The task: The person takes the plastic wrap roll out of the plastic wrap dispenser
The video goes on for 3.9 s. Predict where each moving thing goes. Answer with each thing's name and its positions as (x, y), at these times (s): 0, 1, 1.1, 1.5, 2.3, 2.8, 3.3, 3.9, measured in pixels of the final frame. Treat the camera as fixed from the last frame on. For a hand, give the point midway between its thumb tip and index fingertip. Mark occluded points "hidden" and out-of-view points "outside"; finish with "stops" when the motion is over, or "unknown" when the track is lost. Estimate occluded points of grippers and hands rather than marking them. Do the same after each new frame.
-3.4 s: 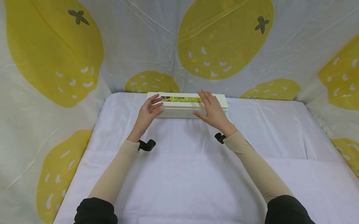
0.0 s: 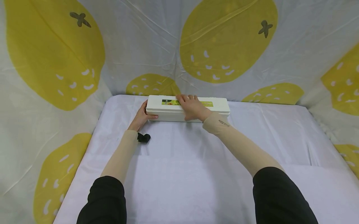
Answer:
white dispenser lid with yellow-green label: (188, 104) (189, 102) (189, 103) (188, 103) (187, 100) (190, 99) (195, 99) (210, 100)
right hand: (185, 107) (185, 103) (185, 103) (186, 104) (185, 102) (187, 101) (192, 101) (208, 102)

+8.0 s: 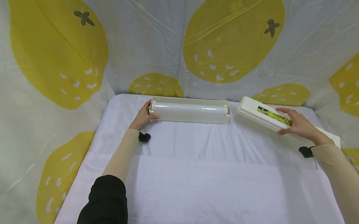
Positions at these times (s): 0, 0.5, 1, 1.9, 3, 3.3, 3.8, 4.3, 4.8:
white dispenser lid with yellow-green label: (287, 121) (285, 126) (282, 128) (280, 132) stops
right hand: (282, 121) (280, 125) (277, 127) (275, 131) (276, 113) (266, 110) (249, 105) (236, 102) (222, 100)

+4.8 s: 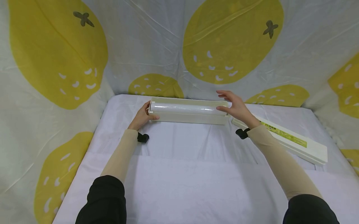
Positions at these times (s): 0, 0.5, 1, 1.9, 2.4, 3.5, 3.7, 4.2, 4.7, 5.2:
right hand: (221, 100) (213, 100) (206, 100) (194, 104) (190, 108) (185, 109) (185, 109) (187, 108) (186, 106) (187, 103)

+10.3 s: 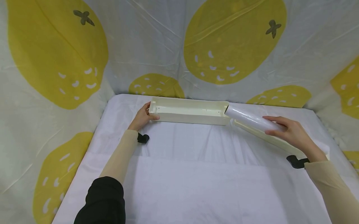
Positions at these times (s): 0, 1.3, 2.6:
plastic wrap roll: (273, 129) (275, 143) (269, 149)
right hand: (270, 126) (272, 141) (265, 147)

